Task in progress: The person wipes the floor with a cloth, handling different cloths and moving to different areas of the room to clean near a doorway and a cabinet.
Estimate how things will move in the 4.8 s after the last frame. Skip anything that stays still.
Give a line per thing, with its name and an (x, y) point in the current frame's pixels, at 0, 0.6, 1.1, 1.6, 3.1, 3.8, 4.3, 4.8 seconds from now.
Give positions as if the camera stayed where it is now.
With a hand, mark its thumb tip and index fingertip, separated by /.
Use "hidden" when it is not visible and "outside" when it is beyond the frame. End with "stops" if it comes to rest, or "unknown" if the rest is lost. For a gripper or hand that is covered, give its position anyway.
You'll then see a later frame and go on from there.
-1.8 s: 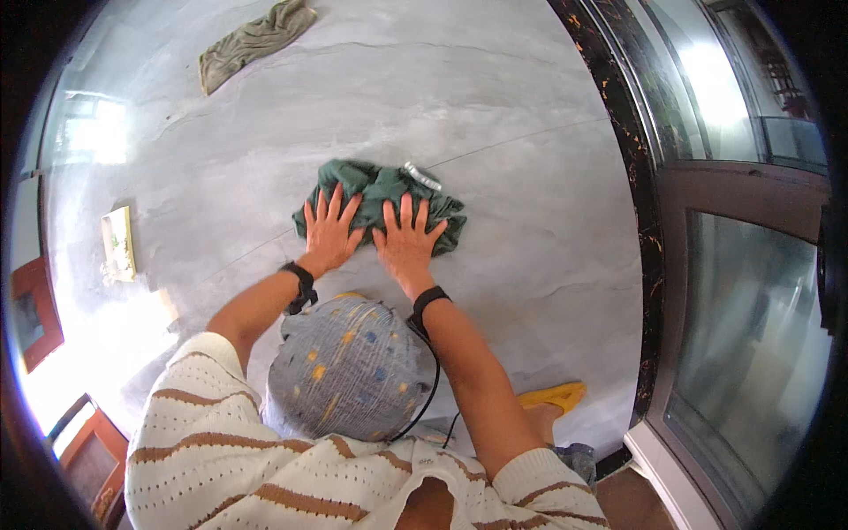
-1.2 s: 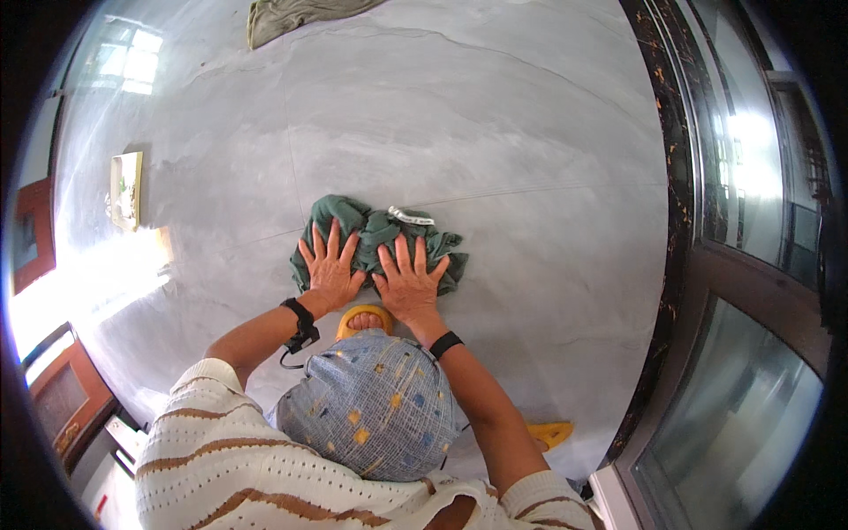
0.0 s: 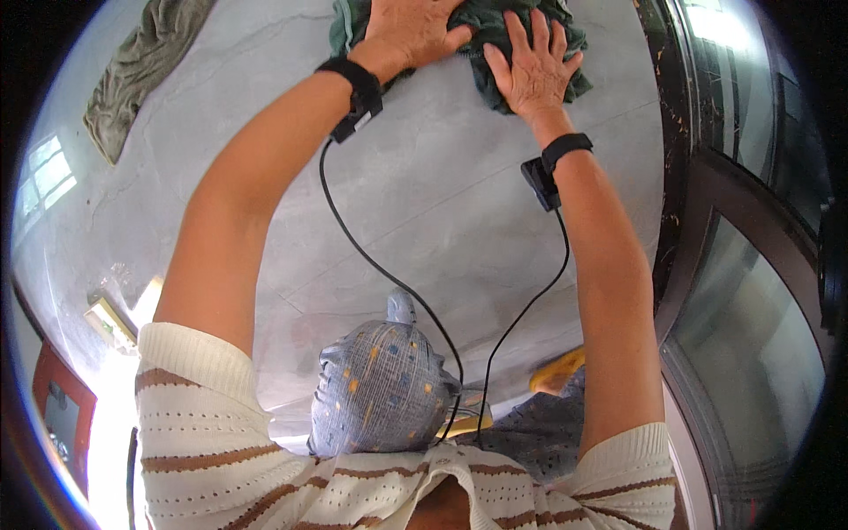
dark green cloth: (466, 26) (454, 21) (452, 12) (454, 10) (447, 11) (440, 22) (434, 22) (546, 65)
left hand: (467, 33)/outside (452, 39)/outside (445, 34)/outside (437, 30)/outside (441, 34)/outside (427, 39)/outside (429, 42)/outside (535, 95)/(538, 58)
right hand: (484, 50)/(506, 14) (472, 59)/(492, 25) unknown

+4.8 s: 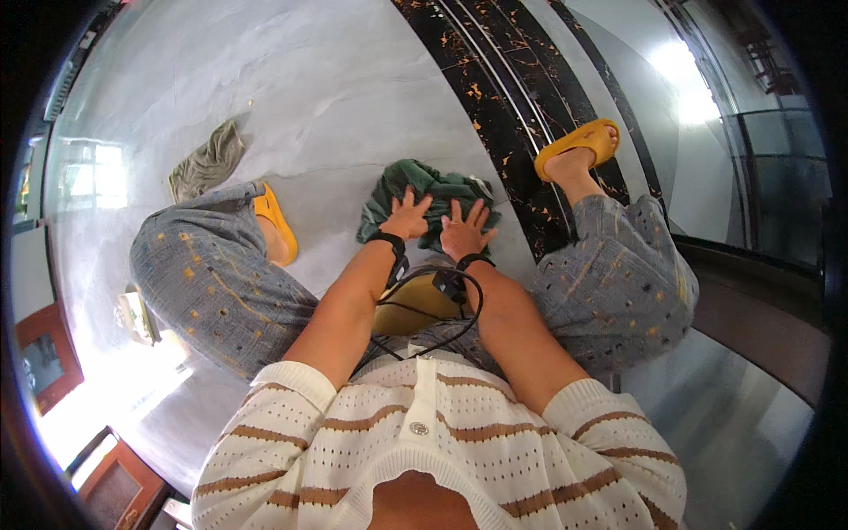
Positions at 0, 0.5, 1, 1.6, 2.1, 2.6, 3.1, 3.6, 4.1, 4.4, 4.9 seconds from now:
dark green cloth: (428, 201) (468, 201) (464, 130) (437, 91) (413, 185) (403, 198) (329, 84) (329, 86) (366, 177) (385, 193) (377, 190)
left hand: (419, 223)/(429, 197) (443, 220)/(461, 194) (458, 160)/(456, 128) (428, 123)/(420, 99) (418, 222)/(408, 196) (411, 223)/(396, 197) (340, 99)/(329, 81) (349, 105)/(333, 87) (372, 218)/(373, 185) (364, 183)/(370, 160) (168, 129)/(161, 106)
right hand: (444, 218)/(458, 201) (470, 200)/(490, 193) (463, 124)/(490, 115) (430, 91)/(434, 75) (421, 195)/(424, 173) (418, 217)/(417, 190) (344, 92)/(349, 70) (355, 100)/(361, 76) (395, 204)/(398, 177) (421, 207)/(416, 178) (304, 121)/(291, 105)

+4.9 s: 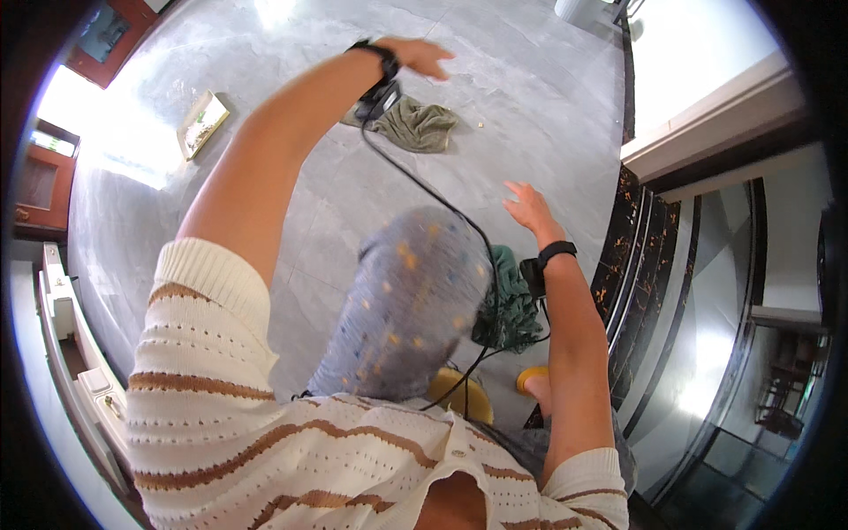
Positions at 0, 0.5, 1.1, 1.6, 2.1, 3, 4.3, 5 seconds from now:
olive-gray towel: (408, 122) (395, 122) (472, 176) (540, 71) (541, 120) (570, 375) (594, 308) (566, 380)
left hand: (443, 83)/(452, 56) (360, 145)/(376, 120) (447, 174)/(457, 167) (500, 53)/(508, 46) (539, 106)/(539, 104) (545, 365)/(554, 367) (559, 302)/(576, 314) (539, 371)/(553, 383)
right hand: (505, 202)/(508, 180) (419, 163)/(411, 141) (521, 206)/(519, 198) (588, 99)/(585, 87) (622, 180)/(623, 182) (567, 397)/(568, 401) (593, 335)/(599, 336) (563, 406)/(557, 418)

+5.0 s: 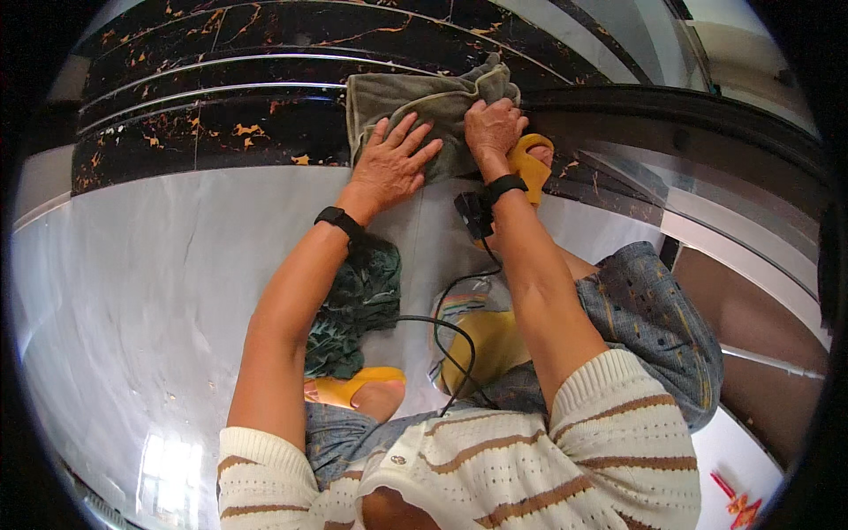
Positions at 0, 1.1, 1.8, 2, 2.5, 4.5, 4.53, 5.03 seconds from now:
olive-gray towel: (431, 119) (213, 130) (237, 110) (423, 84) (412, 81) (125, 244) (130, 240) (226, 184)
left hand: (417, 172)/(437, 141) (266, 159)/(240, 129) (300, 153)/(280, 115) (431, 152)/(437, 113) (425, 136)/(431, 99) (184, 243)/(162, 228) (190, 246)/(167, 229) (277, 221)/(245, 181)
right hand: (475, 101)/(496, 105) (225, 97)/(231, 68) (274, 69)/(267, 45) (469, 56)/(491, 51) (455, 56)/(497, 64) (120, 213)/(102, 214) (124, 208)/(104, 207) (243, 148)/(260, 97)

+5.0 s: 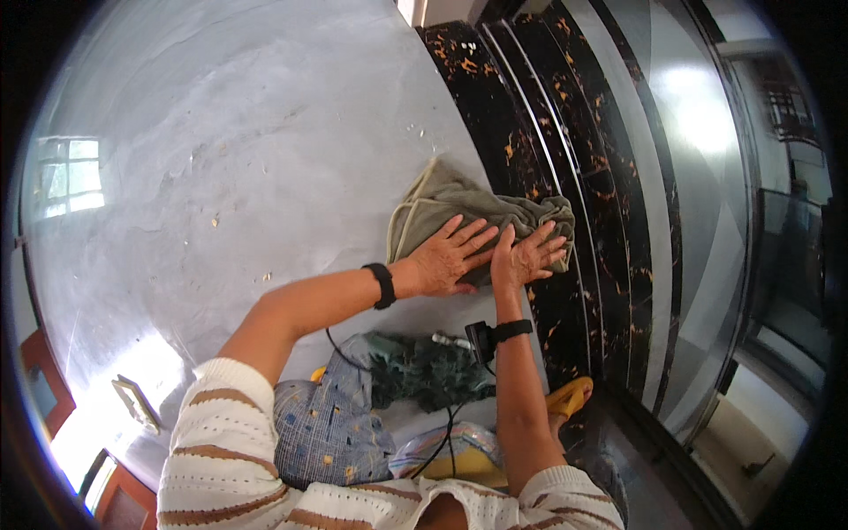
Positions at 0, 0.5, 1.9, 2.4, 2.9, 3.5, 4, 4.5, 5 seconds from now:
olive-gray towel: (474, 223) (415, 110) (496, 250) (498, 209) (434, 108) (532, 233) (478, 108) (540, 173) (529, 189)
left hand: (472, 288)/(495, 248) (448, 155)/(441, 102) (473, 297)/(495, 275) (481, 258)/(502, 231) (444, 164)/(442, 122) (500, 256)/(524, 237) (464, 156)/(469, 120) (505, 230)/(530, 209) (514, 230)/(522, 185)
right hand: (508, 225)/(549, 221) (448, 71)/(457, 40) (538, 266)/(567, 261) (540, 204)/(552, 184) (436, 68)/(434, 52) (559, 252)/(580, 253) (501, 91)/(508, 81) (584, 219)/(598, 210) (551, 176)/(577, 178)

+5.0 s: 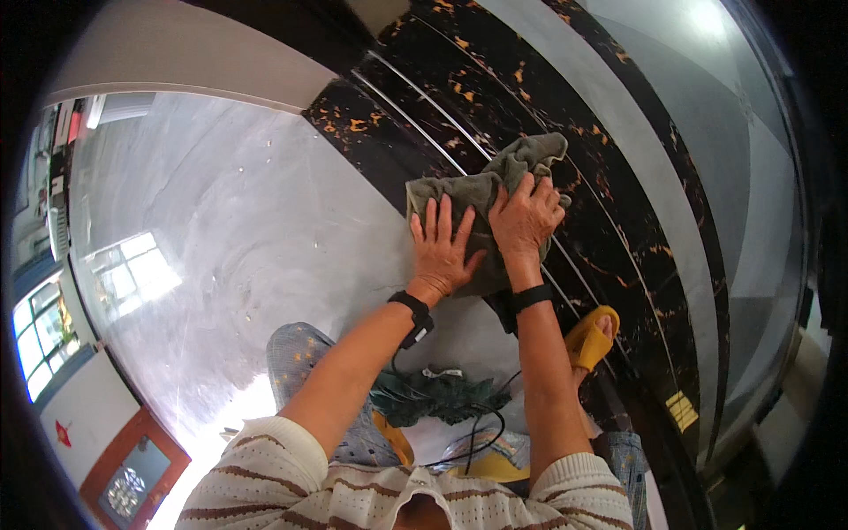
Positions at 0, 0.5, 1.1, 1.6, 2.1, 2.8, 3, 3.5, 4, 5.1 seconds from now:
olive-gray towel: (484, 209) (426, 113) (444, 78) (435, 92) (436, 98) (420, 126) (422, 130) (421, 129) (424, 125) (434, 132)
left hand: (484, 253)/(474, 210) (450, 176)/(424, 135) (440, 123)/(407, 92) (438, 127)/(407, 94) (443, 124)/(411, 92) (447, 193)/(422, 161) (446, 187)/(418, 157) stops
right hand: (505, 185)/(535, 176) (444, 89)/(452, 70) (427, 28)/(442, 1) (418, 41)/(413, 42) (416, 56)/(416, 40) (384, 68)/(393, 52) (392, 70)/(391, 60) (386, 67)/(390, 62) (397, 59)/(400, 44) (410, 48)/(405, 37)

